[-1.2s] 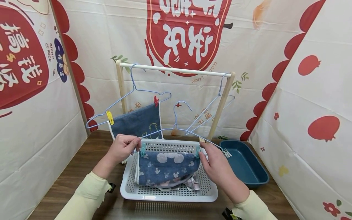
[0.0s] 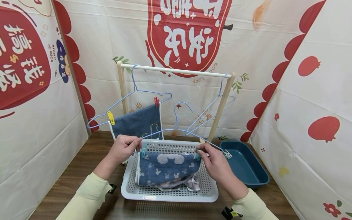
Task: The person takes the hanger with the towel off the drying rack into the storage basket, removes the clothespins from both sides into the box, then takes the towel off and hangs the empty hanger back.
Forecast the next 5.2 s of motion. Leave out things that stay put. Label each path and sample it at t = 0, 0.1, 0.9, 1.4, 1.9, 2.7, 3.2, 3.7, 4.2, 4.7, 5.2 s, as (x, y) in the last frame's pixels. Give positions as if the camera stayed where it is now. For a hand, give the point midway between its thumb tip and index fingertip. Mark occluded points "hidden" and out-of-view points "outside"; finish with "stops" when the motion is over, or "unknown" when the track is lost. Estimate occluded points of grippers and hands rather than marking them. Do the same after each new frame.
teal clothespin: (197, 156) (198, 156) (200, 153) (200, 152) (201, 151) (225, 135) (232, 133) (232, 138) (233, 147) (231, 149) (231, 150)
right hand: (203, 151) (203, 150) (206, 148) (207, 147) (207, 147) (229, 134) (234, 133) (236, 139) (241, 148) (241, 150) (241, 151)

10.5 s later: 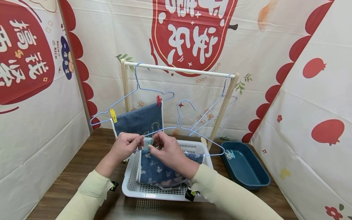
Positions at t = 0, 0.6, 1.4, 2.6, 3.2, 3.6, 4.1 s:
teal clothespin: (147, 146) (154, 145) (164, 149) (196, 142) (222, 131) (229, 132) (233, 137)
right hand: (156, 145) (159, 146) (169, 150) (202, 146) (228, 134) (236, 136) (240, 142)

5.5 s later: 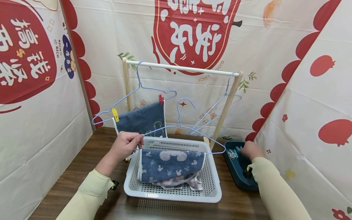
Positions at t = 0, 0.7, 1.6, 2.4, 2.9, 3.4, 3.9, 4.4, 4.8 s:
right hand: (246, 152) (247, 155) (246, 154) (243, 143) (236, 127) (198, 148) (180, 153) stops

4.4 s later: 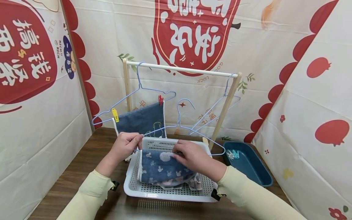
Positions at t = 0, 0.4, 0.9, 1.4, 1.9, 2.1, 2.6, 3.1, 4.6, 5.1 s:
light blue wire hanger: (179, 126) (179, 126) (180, 127) (180, 126) (179, 126) (179, 126) (179, 125) (179, 125) (177, 123) (164, 128)
blue mouse-patterned towel: (168, 167) (168, 167) (167, 165) (167, 161) (166, 158) (166, 157) (166, 154) (168, 154) (174, 154) (177, 150)
right hand: (178, 156) (178, 155) (179, 152) (180, 149) (181, 146) (181, 145) (183, 142) (185, 139) (195, 124) (199, 119)

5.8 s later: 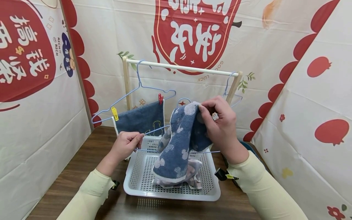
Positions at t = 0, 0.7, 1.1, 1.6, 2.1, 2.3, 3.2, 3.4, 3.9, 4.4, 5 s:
light blue wire hanger: (167, 126) (169, 126) (171, 125) (175, 120) stops
blue mouse-patterned towel: (180, 142) (191, 144) (196, 146) (190, 156) (173, 156) (167, 159) (159, 169) (155, 170) (153, 172) stops
right hand: (206, 107) (218, 101) (224, 100) (209, 112) (187, 126) (182, 131) (166, 160) (165, 168) (164, 176) stops

